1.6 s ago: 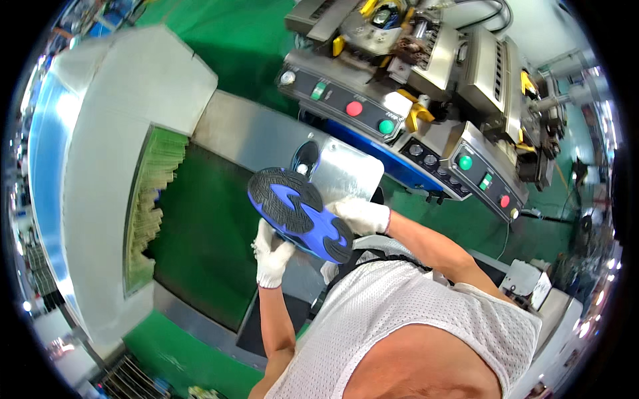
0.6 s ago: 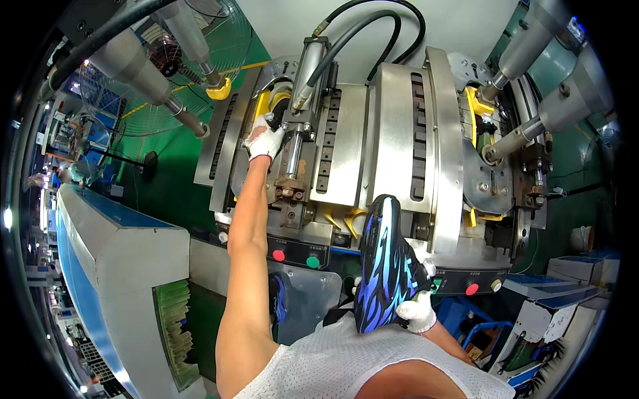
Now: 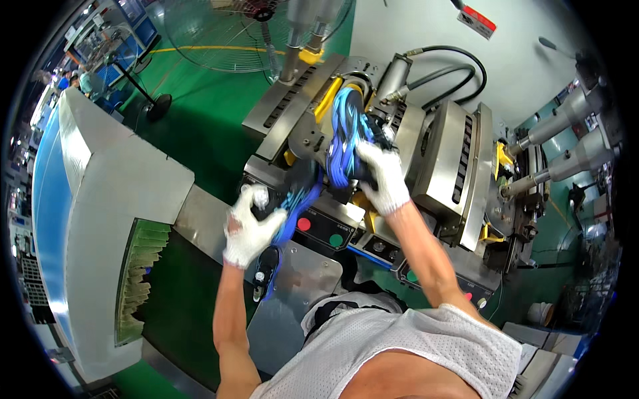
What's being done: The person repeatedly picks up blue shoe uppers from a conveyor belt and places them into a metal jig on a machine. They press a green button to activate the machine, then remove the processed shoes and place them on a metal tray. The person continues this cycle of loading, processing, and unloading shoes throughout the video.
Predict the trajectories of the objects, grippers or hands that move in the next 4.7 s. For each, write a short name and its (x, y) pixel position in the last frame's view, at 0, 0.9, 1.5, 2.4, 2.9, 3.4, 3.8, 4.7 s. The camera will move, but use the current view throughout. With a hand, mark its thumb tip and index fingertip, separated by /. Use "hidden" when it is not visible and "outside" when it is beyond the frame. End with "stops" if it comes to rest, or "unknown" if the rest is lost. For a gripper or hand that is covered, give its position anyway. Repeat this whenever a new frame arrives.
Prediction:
black and blue sneaker: (349, 138) (355, 99) (323, 121) hidden hidden hidden hidden hidden
black and blue sneaker: (292, 199) (290, 281) stops
black and blue sneaker: hidden hidden hidden hidden (156, 312) (238, 320) (400, 318) (476, 298)
black and blue sneaker: (504, 182) (504, 182) (504, 182) (504, 182) (504, 182) (504, 182) (504, 182) (472, 186)
left hand: (284, 213)/(267, 194) (299, 293)/(288, 279) (252, 284)/(249, 277) (138, 302)/(135, 304) (161, 321)/(158, 320) (242, 326)/(238, 320) (417, 294)/(433, 275) (473, 180)/(459, 169)
right hand: (362, 149)/(362, 143) (341, 89)/(344, 92) (338, 240)/(340, 208) (315, 269)/(311, 250) (300, 274)/(300, 255) (267, 336)/(262, 306) (396, 322)/(400, 296) (467, 317)/(468, 309)

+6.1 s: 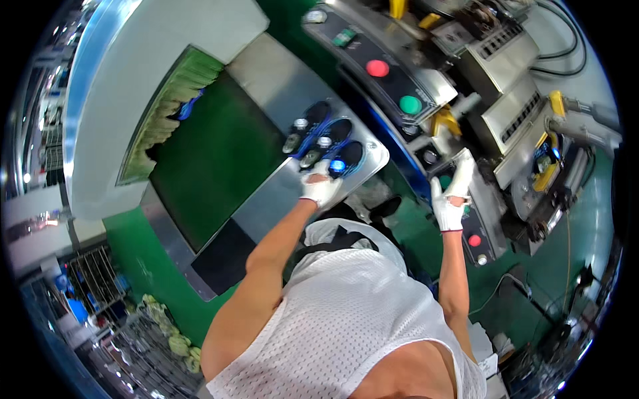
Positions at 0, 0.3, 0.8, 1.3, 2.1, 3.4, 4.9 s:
black and blue sneaker: (326, 144) (324, 142) (330, 140) (397, 217) (455, 383) hidden hidden
black and blue sneaker: (342, 163) (338, 164) (342, 165) (417, 270) outside hidden hidden
black and blue sneaker: (190, 105) (190, 105) (190, 105) hidden hidden (201, 100) (490, 146)
left hand: (340, 181)/(328, 160) (332, 167)/(326, 146) (327, 163)/(321, 140) (381, 237)/(376, 207) (445, 380)/(457, 374) (203, 94)/(192, 87) (441, 39)/(439, 25)
right hand: (435, 177)/(462, 158) (400, 187)/(425, 161) (332, 170)/(356, 172) (402, 265)/(412, 265) (412, 395)/outside (407, 225)/(407, 228) (472, 186)/(473, 156)

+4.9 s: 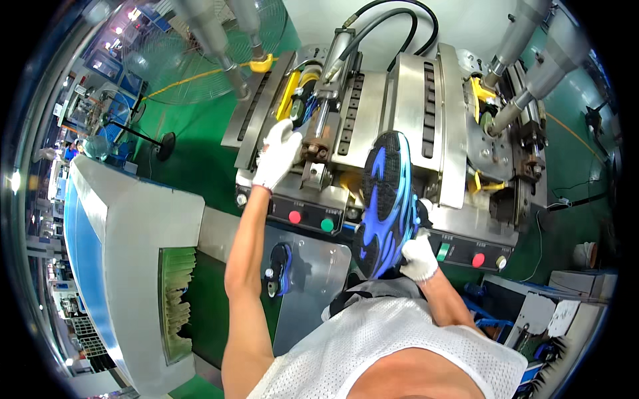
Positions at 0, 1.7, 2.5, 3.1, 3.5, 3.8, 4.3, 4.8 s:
black and blue sneaker: (306, 98) (304, 270) stops
black and blue sneaker: (387, 204) (329, 79) (267, 128) hidden hidden hidden hidden hidden
black and blue sneaker: hidden hidden hidden hidden (201, 323) (232, 330) (263, 306) (460, 279)
left hand: (298, 136)/(289, 123) (316, 284)/(300, 275) (227, 307)/(224, 305) (191, 322)/(188, 325) (196, 327)/(193, 328) (235, 332)/(229, 330) (279, 320)/(275, 313) (456, 231)/(457, 197)
right hand: (398, 248)/(389, 214) (313, 88)/(313, 89) (341, 239)/(330, 212) (427, 275)/(437, 255) (401, 286)/(410, 269) (371, 294)/(376, 276) (293, 320)/(289, 300) (455, 296)/(455, 275)

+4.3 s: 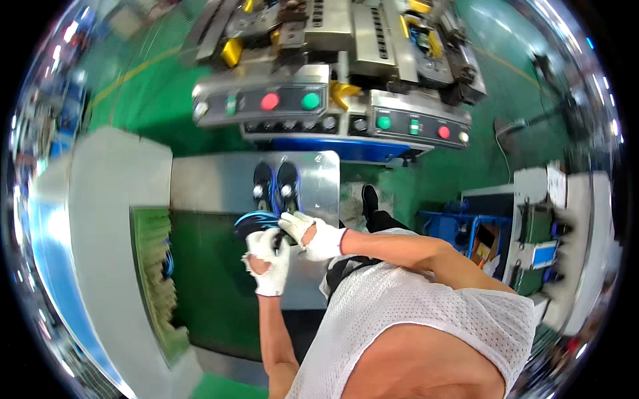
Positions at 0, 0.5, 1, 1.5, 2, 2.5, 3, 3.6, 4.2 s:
black and blue sneaker: (288, 188) (288, 188) (288, 188) (288, 188) (288, 188) (288, 188) (290, 187) (294, 192) (471, 204)
black and blue sneaker: (421, 42) (421, 42) (406, 43) (415, 45) (316, 182) (308, 191) (308, 187) (322, 185) (509, 235)
black and blue sneaker: (264, 225) (459, 133) (503, 130) (470, 65) (414, 42) (417, 35) (417, 35) hidden hidden
left hand: (285, 241)/(279, 232) (439, 86)/(431, 57) (415, 46)/(397, 38) (411, 50)/(395, 38) (323, 198)/(294, 191) (317, 203)/(298, 199) (302, 199)/(281, 194) (303, 202)/(284, 200) (472, 216)/(455, 189)
right hand: (300, 240)/(289, 217) (460, 154)/(450, 142) (506, 150)/(491, 139) (469, 78)/(466, 78) (406, 43)/(415, 46) (404, 65)/(412, 48) (337, 182)/(338, 163) (320, 192)/(327, 184) (497, 242)/(499, 245)

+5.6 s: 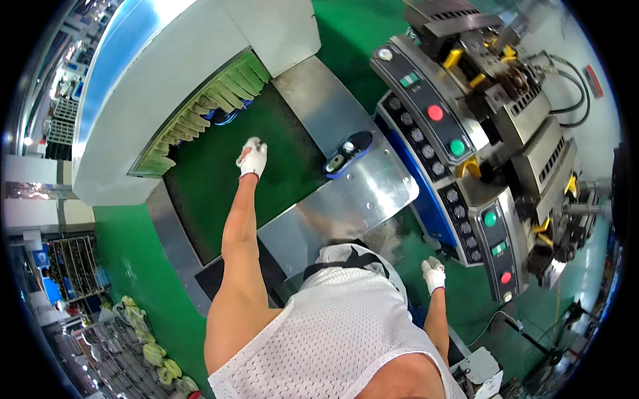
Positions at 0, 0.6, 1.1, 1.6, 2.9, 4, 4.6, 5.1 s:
black and blue sneaker: hidden hidden hidden (493, 64) (465, 75) (366, 185) stops
black and blue sneaker: (226, 114) (234, 120) (264, 162) (369, 177) (500, 105) (484, 81) stops
left hand: (267, 146)/(261, 141) (241, 119)/(229, 120) (267, 168)/(251, 161) (362, 179)/(374, 161) (445, 84)/(443, 60) (368, 202)/(361, 186) stops
right hand: (425, 263)/(431, 258) (426, 268)/(435, 264) (382, 209)/(388, 200) (362, 193)/(370, 170) (507, 114)/(504, 113) (495, 61)/(495, 61) (497, 63)/(501, 63) (480, 68)/(486, 71)

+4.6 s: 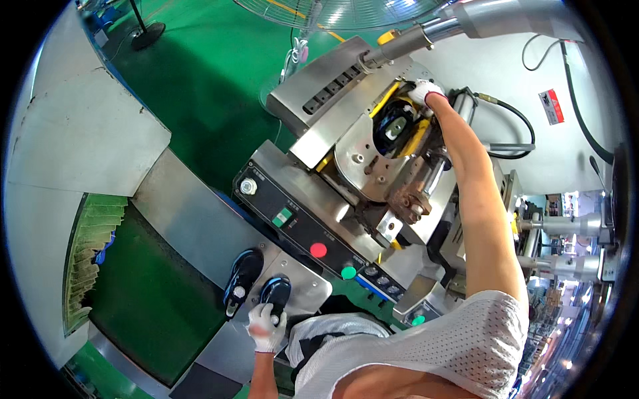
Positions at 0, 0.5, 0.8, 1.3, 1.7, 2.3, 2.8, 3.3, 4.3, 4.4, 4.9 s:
black and blue sneaker: (273, 299) (273, 295) (273, 295) (270, 297) (266, 286) (269, 291) (269, 291) (269, 291) hidden hidden hidden
black and blue sneaker: hidden hidden hidden hidden hidden hidden hidden hidden (500, 262) (495, 251) (490, 242)
black and blue sneaker: (396, 126) (396, 117) (392, 117) (413, 125) (413, 125) hidden hidden hidden hidden hidden hidden
black and blue sneaker: hidden hidden hidden (75, 293) (75, 293) (75, 293) (82, 283) (138, 329) (460, 364) (468, 365) (475, 352)
left hand: (283, 315)/(271, 307) (282, 311)/(270, 302) (281, 311)/(270, 303) (282, 309)/(272, 300) (285, 299)/(280, 286) (80, 286)/(74, 283) (80, 283)/(77, 284) (145, 324)/(141, 320) (488, 273)/(490, 250) (490, 256)/(485, 233) (490, 237)/(481, 225)
right hand: (413, 92)/(415, 89) (389, 106)/(397, 106) (391, 104)/(395, 105) (376, 208)/(406, 158) (348, 265)/(362, 232) (359, 321)/(373, 300) (390, 343)/(398, 334) (291, 349)/(300, 330) (442, 373)/(438, 353) (449, 375)/(445, 355) (452, 364)/(451, 352)

